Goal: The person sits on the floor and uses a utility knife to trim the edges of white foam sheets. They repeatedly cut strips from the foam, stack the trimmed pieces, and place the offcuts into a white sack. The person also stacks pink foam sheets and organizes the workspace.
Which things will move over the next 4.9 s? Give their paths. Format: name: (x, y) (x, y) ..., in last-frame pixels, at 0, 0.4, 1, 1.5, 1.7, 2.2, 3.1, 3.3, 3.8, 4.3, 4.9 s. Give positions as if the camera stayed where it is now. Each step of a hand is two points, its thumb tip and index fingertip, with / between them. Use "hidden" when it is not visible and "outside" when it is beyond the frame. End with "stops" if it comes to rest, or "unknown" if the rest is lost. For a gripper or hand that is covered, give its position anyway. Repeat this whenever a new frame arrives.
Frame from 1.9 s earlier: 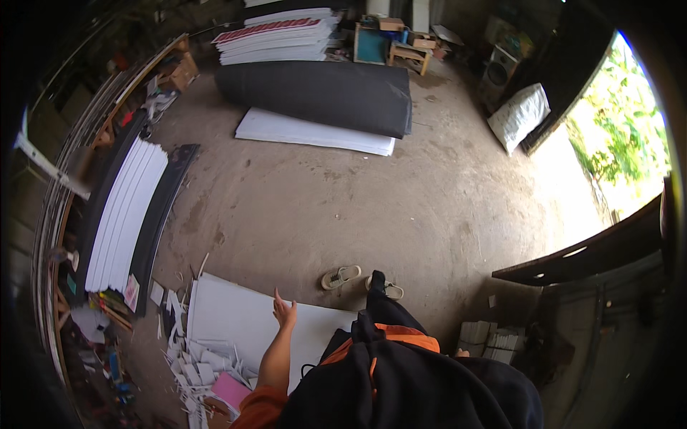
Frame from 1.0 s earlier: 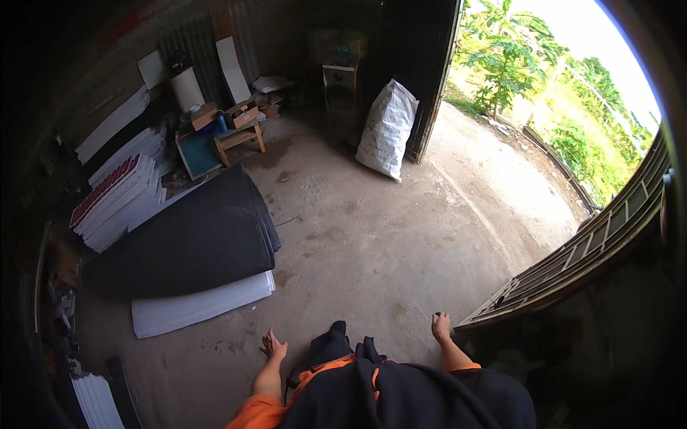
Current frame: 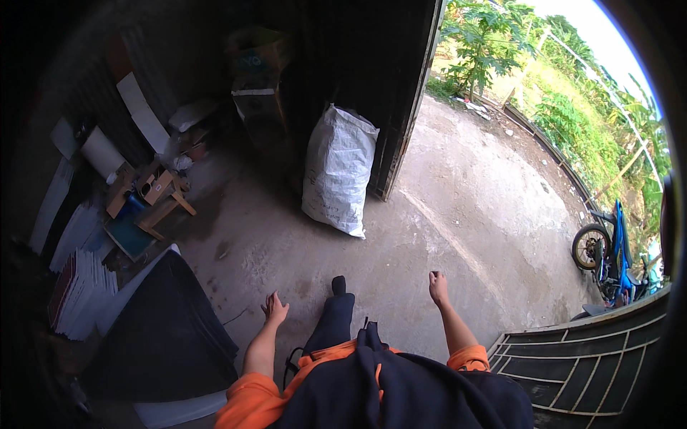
white woven sack: (339, 172) (339, 172) (342, 168) (343, 163) (345, 162) (369, 171) (307, 303) (292, 376) outside outside hidden
left hand: (288, 304)/(276, 289) (320, 204)/(307, 191) (334, 120)/(323, 123) (326, 125)/(322, 130) (323, 128)/(318, 133) (330, 126)/(323, 131) (302, 374)/(297, 374) outside outside unknown
right hand: (430, 273)/(433, 273) (404, 181)/(406, 182) (358, 140)/(358, 138) (365, 139)/(359, 137) (365, 139)/(361, 138) (380, 144)/(378, 140) (314, 302)/(307, 304) (296, 385)/(290, 387) outside unknown

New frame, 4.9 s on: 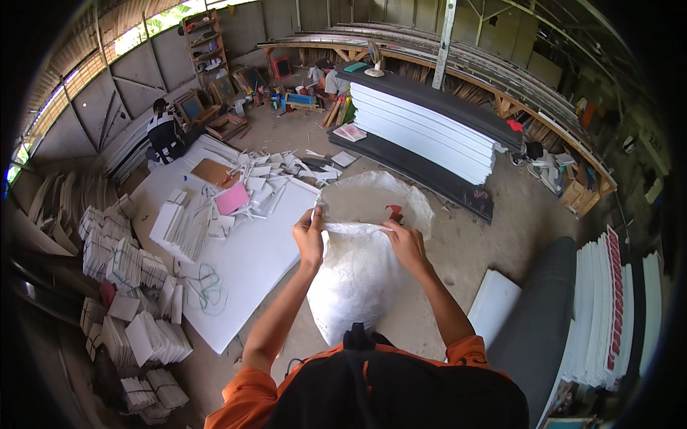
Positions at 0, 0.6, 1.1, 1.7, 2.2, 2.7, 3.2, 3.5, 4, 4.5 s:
white woven sack: (363, 257) (380, 175) (378, 147) (387, 134) (392, 133) stops
left hand: (316, 207)/(325, 211) (348, 127)/(354, 132) (362, 100)/(365, 104) (370, 99)/(372, 103) (383, 94)/(384, 97) (391, 103)/(385, 104) (344, 127)/(334, 131) (311, 172)/(303, 181) (281, 186)/(276, 197) (253, 184)/(247, 193)
right hand: (385, 229)/(384, 223) (392, 138)/(390, 135) (393, 108)/(394, 107) (395, 105)/(395, 103) (406, 102)/(405, 101) (411, 113)/(409, 108) (387, 101)/(385, 94) (347, 126)/(344, 122) (310, 134)/(310, 135) (270, 147)/(271, 150)

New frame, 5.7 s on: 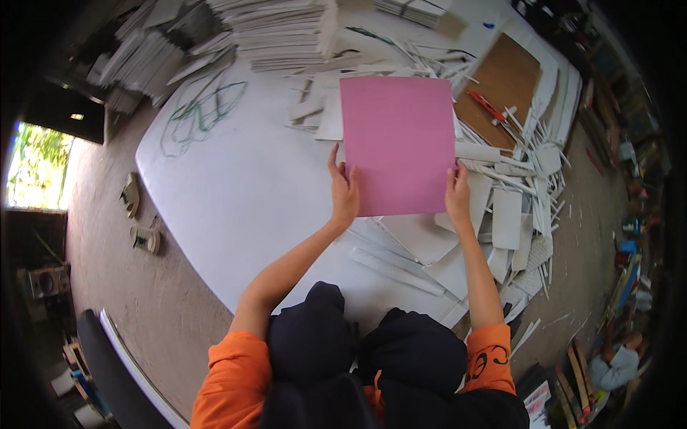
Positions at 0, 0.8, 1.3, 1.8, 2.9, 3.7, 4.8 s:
pink foam sheet: (398, 145) (252, 209) stops
bunch of white foam offcuts with a textured piece: (451, 214) (451, 214) (439, 191) (439, 199) (445, 207) (476, 214) hidden
left hand: (354, 167)/(338, 149) (272, 200)/(251, 187) (407, 157)/(384, 137) (418, 184)/(399, 160) (443, 211)/(429, 181) (475, 215)/(460, 188) unknown
right hand: (446, 169)/(453, 160) (337, 183)/(338, 167) (476, 216)/(488, 218) (473, 220)/(470, 221) (455, 212)/(474, 211) (496, 237)/(500, 233) unknown

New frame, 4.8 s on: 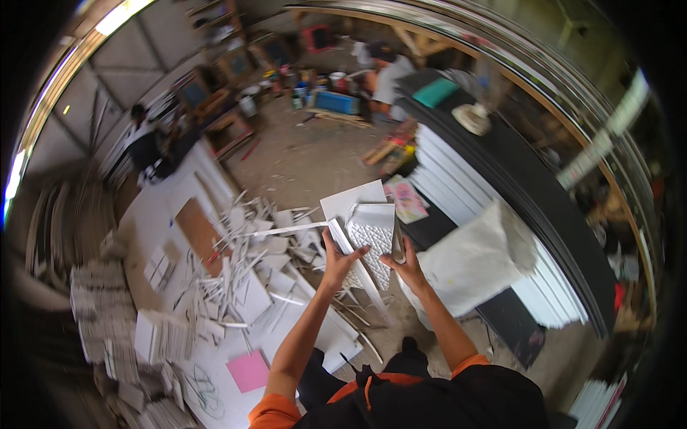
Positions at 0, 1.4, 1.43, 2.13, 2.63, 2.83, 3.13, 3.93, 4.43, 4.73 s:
square white foam offcut: hidden hidden hidden (281, 284) (281, 284) (281, 284) (281, 284) (271, 273) (253, 259) (281, 235)
bunch of flat white foam offcuts: (268, 252) (268, 252) (268, 252) (268, 252) (268, 252) (268, 252) (268, 252) (277, 248) (279, 220) (307, 186)
left hand: (369, 249)/(339, 223) (446, 241)/(439, 234) (425, 249)/(418, 241) (263, 378)/(264, 378) (257, 328)/(256, 327) (265, 304)/(264, 304) (276, 284)/(271, 282) (276, 270)/(270, 271) (244, 254)/(245, 257) (263, 226)/(269, 227)
right hand: (384, 259)/(398, 236) (511, 223)/(509, 217) (495, 224)/(492, 218) (340, 311)/(342, 310) (304, 265)/(308, 267) (296, 261)/(301, 260) (290, 254)/(301, 255) (289, 251)/(294, 249) (303, 231)/(311, 228) (339, 215)/(348, 208)

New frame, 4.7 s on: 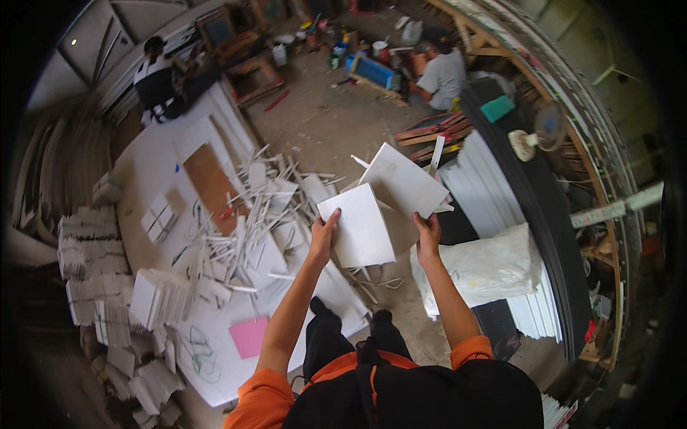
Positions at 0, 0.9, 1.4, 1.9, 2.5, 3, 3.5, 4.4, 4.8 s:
square white foam offcut: (357, 226) (545, 259) (523, 261) hidden hidden hidden hidden hidden hidden
bunch of flat white foam offcuts: (406, 188) (567, 264) (519, 263) hidden hidden hidden hidden hidden hidden
left hand: (338, 212)/(337, 211) (540, 248)/(532, 240) (517, 269)/(519, 253) (412, 336)/(407, 329) (342, 395)/(337, 392) (289, 347)/(286, 344) (251, 297)/(248, 296) (252, 222)/(252, 229) (275, 196)/(277, 208)
right hand: (415, 216)/(421, 209) (557, 270)/(559, 270) (511, 269)/(511, 264) (506, 309)/(502, 308) (432, 306)/(427, 305) (391, 270)/(391, 271) (340, 185)/(341, 190) (252, 117)/(254, 118) (256, 130)/(256, 131)

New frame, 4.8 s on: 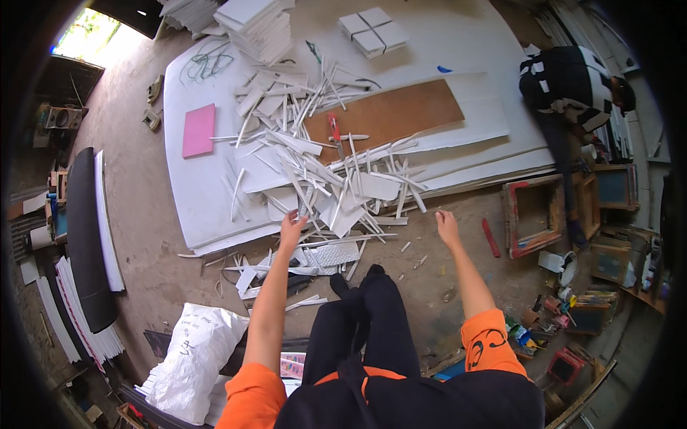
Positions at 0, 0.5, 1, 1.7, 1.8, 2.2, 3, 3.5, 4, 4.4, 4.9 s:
bunch of white foam strips and panels: (367, 193) (369, 188) (368, 187) (369, 194) (370, 196) (328, 210) (126, 367) (132, 408) (143, 427) (164, 428) (191, 392)
left hand: (307, 216)/(297, 210) (351, 197)/(328, 190) (355, 186)/(333, 183) (358, 196)/(358, 192) (356, 197)/(356, 193) (304, 227)/(304, 212) (142, 384)/(141, 373) (142, 419)/(142, 411) outside/(159, 428) outside/(177, 425) (193, 393)/(212, 400)
right hand: (435, 213)/(439, 210) (403, 176)/(422, 167) (380, 181)/(397, 168) (388, 188)/(392, 173) (389, 189)/(394, 172) (358, 203)/(361, 164) (115, 368)/(102, 350) (115, 402)/(108, 395) (131, 426)/(128, 422) (151, 426)/(150, 423) (178, 383)/(177, 378)

